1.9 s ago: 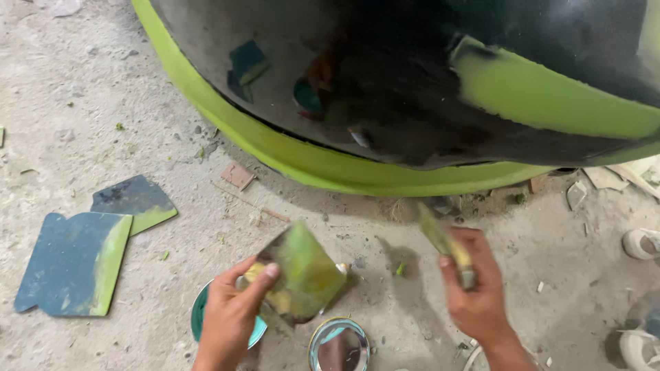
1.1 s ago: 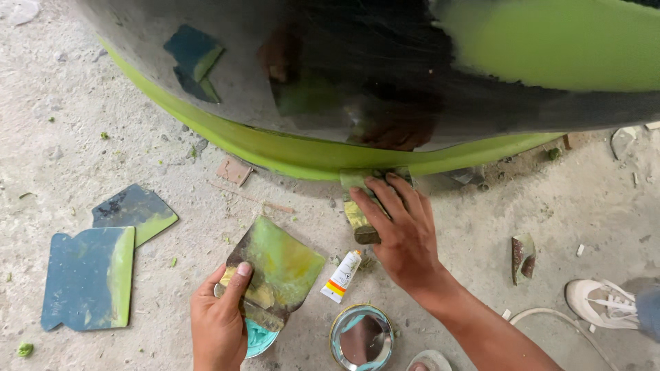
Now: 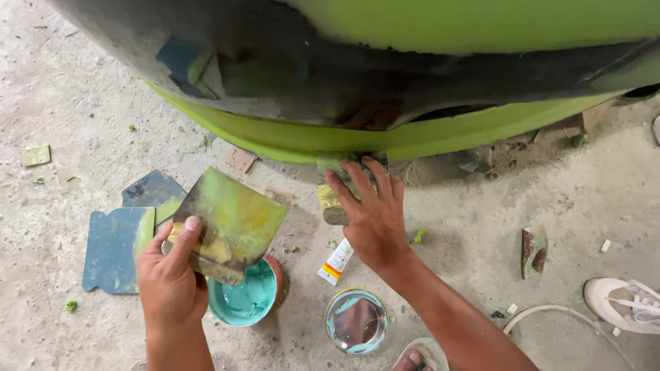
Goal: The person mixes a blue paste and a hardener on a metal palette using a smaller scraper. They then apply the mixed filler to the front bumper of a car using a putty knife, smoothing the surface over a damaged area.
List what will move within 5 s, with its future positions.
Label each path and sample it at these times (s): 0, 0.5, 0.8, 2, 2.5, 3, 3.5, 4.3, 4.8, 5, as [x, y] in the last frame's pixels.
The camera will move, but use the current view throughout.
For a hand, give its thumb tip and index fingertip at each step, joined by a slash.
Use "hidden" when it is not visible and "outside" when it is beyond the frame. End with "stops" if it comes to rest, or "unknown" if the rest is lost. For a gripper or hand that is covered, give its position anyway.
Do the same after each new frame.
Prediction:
large green-stained metal palette: [227, 224] [234, 230] [243, 229] [276, 218] [268, 228] [289, 214] [277, 221] [260, 223] [221, 223] [215, 225]
small scraper with yellowish grip: [350, 185] [341, 188] [341, 184] [371, 176] [431, 173] [419, 165] [382, 165] [360, 165] [338, 180] [348, 173]
left hand: [191, 222]/[174, 215] [201, 228]/[186, 224] [211, 225]/[200, 221] [245, 215]/[242, 213] [237, 221]/[227, 223] [263, 208]/[244, 200] [247, 217]/[232, 210] [225, 219]/[218, 210] [188, 220]/[194, 218] [177, 225]/[180, 219]
right hand: [363, 211]/[330, 175] [353, 210]/[322, 172] [349, 210]/[319, 174] [379, 188]/[355, 166] [449, 198]/[420, 166] [427, 171]/[404, 160] [390, 186]/[363, 151] [370, 206]/[342, 152] [339, 196]/[337, 178] [348, 180]/[344, 179]

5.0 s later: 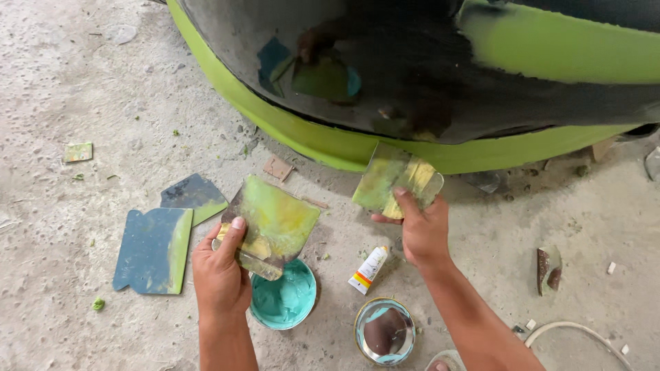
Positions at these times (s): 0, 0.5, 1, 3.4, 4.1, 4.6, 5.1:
large green-stained metal palette: [268, 225] [257, 228] [250, 229] [326, 333] [278, 295] [256, 278] [280, 261]
small scraper with yellowish grip: [397, 182] [368, 170] [351, 165] [356, 256] [332, 255] [284, 229] [295, 218]
left hand: [238, 221]/[233, 217] [224, 227]/[212, 224] [216, 227]/[207, 226] [304, 313]/[307, 318] [242, 291]/[258, 289] [222, 274]/[246, 260] [246, 256]/[265, 240]
right hand: [398, 188]/[392, 188] [370, 178]/[382, 209] [352, 175]/[350, 169] [373, 270]/[370, 263] [339, 251]/[337, 250] [302, 230]/[283, 228] [296, 237]/[306, 239]

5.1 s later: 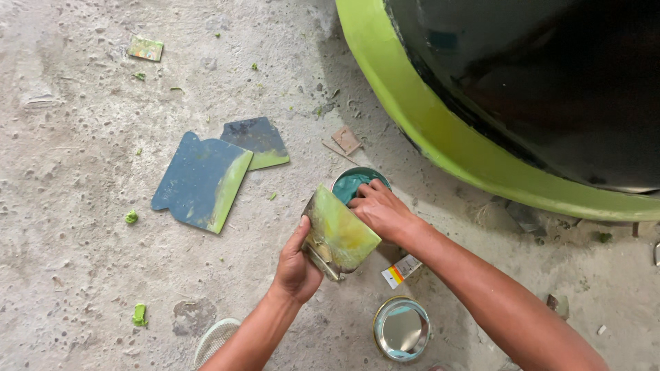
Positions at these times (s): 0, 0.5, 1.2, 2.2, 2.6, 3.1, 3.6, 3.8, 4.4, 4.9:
large green-stained metal palette: [337, 234] [312, 233] [356, 260] [338, 268] [328, 249] [315, 245] [320, 249] [320, 255] [342, 270] [321, 234]
small scraper with yellowish grip: [372, 198] [396, 191] [424, 250] [402, 230] [420, 207] [421, 222] [431, 238] [426, 251] [421, 220] [435, 216]
left hand: [307, 219]/[325, 208] [294, 234]/[294, 225] [355, 266]/[359, 234] [332, 269]/[337, 245] [309, 257]/[312, 236] [297, 251]/[299, 226] [303, 255]/[304, 230] [301, 256]/[303, 231] [322, 275]/[329, 242] [308, 247]/[309, 222]
right hand: [352, 216]/[361, 220] [405, 194]/[384, 190] [457, 274]/[439, 271] [407, 240]/[390, 246] [425, 223]/[416, 201] [432, 240]/[434, 236] [433, 247]/[424, 235] [427, 250]/[416, 240] [428, 211]/[428, 218] [441, 216]/[436, 206]

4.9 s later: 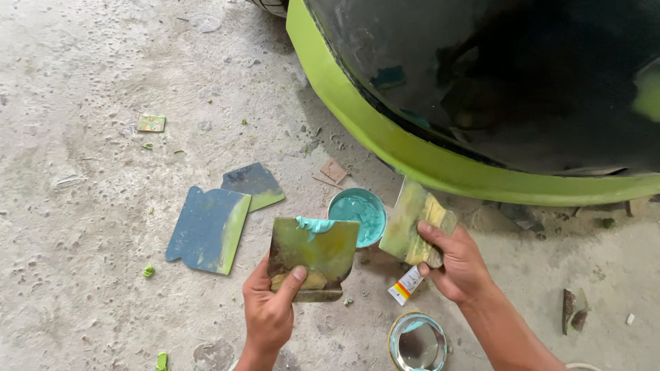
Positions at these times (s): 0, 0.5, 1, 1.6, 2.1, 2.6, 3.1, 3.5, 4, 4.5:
large green-stained metal palette: [312, 257] [324, 275] [328, 262] [359, 279] [333, 287] [262, 256] [318, 262] [344, 267] [326, 274] [326, 271]
small scraper with yellowish grip: [418, 226] [422, 247] [393, 234] [415, 247] [386, 248] [353, 236] [408, 205] [395, 233] [417, 219] [417, 235]
left hand: [302, 270]/[301, 247] [306, 280]/[308, 253] [325, 279]/[321, 255] [349, 286]/[345, 254] [316, 290]/[317, 271] [257, 268]/[248, 246] [309, 272]/[309, 253] [336, 271]/[339, 249] [314, 279]/[316, 255] [315, 277]/[318, 255]
right hand: [422, 225]/[418, 216] [415, 252]/[408, 247] [390, 234]/[407, 247] [401, 251]/[393, 246] [390, 243]/[378, 240] [353, 230]/[347, 230] [408, 210]/[392, 203] [401, 245]/[388, 240] [420, 233]/[412, 223] [418, 244]/[403, 236]

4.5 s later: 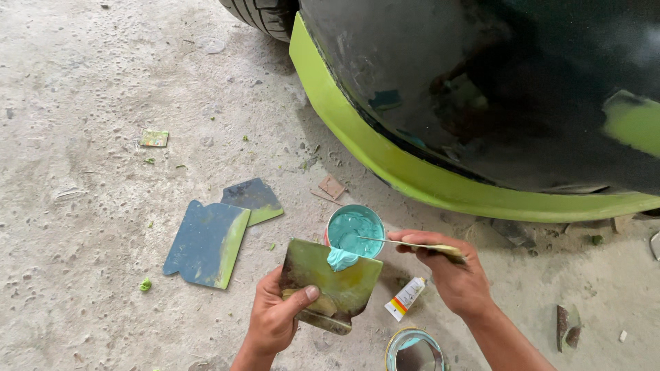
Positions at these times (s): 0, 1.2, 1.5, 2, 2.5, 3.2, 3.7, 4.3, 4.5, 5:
large green-stained metal palette: [327, 283] [316, 268] [351, 293] [331, 288] [346, 294] [324, 278] [336, 279] [345, 282] stops
small scraper with yellowish grip: [415, 247] [429, 256] [416, 254] [414, 269] [335, 248] [306, 239] [321, 242] [333, 252] stops
white hardener tube with orange stripe: [405, 298] [405, 298] [405, 298] [405, 298] [405, 298] [420, 284] [385, 271] [380, 269] stops
left hand: [316, 289]/[319, 268] [307, 279]/[312, 259] [338, 300]/[346, 268] [320, 292]/[323, 272] [338, 300]/[338, 284] [322, 288]/[317, 270] [332, 291]/[329, 268] [339, 298]/[331, 262] stops
right hand: [415, 256]/[401, 248] [434, 251]/[430, 255] [417, 241]/[415, 240] [422, 272]/[411, 267] [417, 270]/[402, 280] [420, 275]/[399, 268] [382, 275]/[380, 289] [378, 275]/[379, 284] stops

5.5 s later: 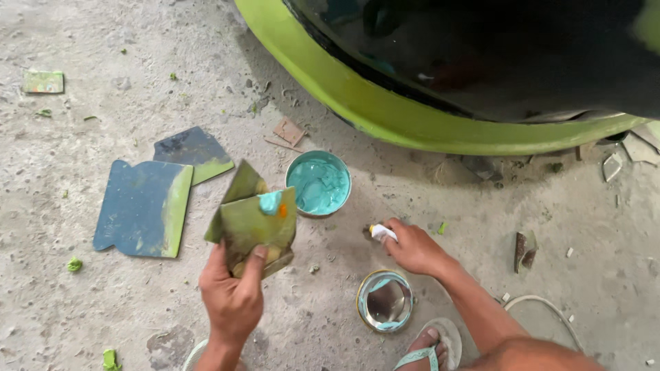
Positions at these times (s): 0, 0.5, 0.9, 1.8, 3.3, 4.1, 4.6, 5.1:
large green-stained metal palette: [259, 233] [263, 241] [223, 250] [199, 258] [312, 274] [326, 276] [308, 268] [366, 278]
small scraper with yellowish grip: [237, 194] [244, 199] [205, 206] [179, 214] [307, 220] [416, 246] [387, 266] [468, 254]
white hardener tube with orange stripe: [383, 233] [373, 254] [373, 254] [373, 254] [373, 254] [373, 254] [373, 254] hidden
round yellow and silver can lid: [385, 301] [385, 301] [385, 301] [430, 259] [277, 221] stops
left hand: [260, 252]/[251, 227] [263, 252]/[250, 232] [226, 265]/[203, 245] [205, 272]/[183, 254] [296, 287]/[297, 259] [314, 285]/[316, 260] [297, 280]/[298, 257] [354, 282]/[361, 260]
right hand: [380, 241]/[381, 242] [345, 179]/[353, 138] [447, 230]/[453, 221] [428, 273]/[424, 250] [352, 228]/[318, 224] [421, 247]/[405, 235] [401, 271]/[378, 264] [458, 233]/[430, 219]

